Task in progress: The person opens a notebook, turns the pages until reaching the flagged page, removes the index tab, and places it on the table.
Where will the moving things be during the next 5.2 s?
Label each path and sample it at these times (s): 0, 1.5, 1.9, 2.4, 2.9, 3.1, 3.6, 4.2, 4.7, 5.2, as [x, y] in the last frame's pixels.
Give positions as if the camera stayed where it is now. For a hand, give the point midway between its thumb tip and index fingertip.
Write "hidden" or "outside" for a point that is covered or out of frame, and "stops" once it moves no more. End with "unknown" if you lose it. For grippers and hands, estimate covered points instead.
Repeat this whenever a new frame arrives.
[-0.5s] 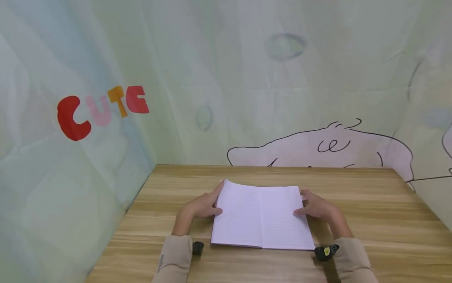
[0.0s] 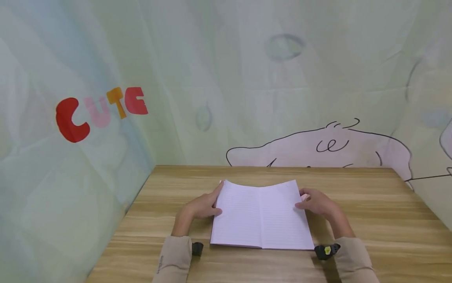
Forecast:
left hand: [215, 194] [215, 194] [215, 194] [217, 195] [221, 207] [222, 209] [215, 201] [214, 196] stops
right hand: [287, 201] [264, 193] [255, 196] [245, 202] [234, 211] [233, 212] [234, 207] [260, 194] [288, 189] [291, 195]

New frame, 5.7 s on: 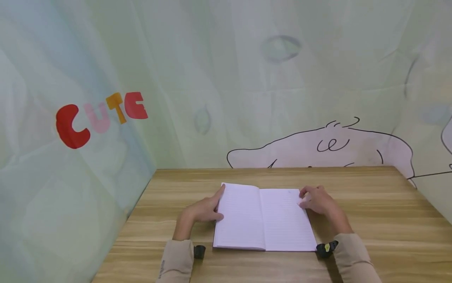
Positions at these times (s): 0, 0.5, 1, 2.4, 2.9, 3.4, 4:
pink index tab: [304, 199] [304, 198] [304, 197] [300, 201] [299, 200] [312, 196] [327, 205]
left hand: [216, 198] [215, 199] [216, 199] [247, 227] stops
right hand: [290, 200] [290, 201] [289, 198] [288, 200] [288, 199] [298, 197] [314, 208]

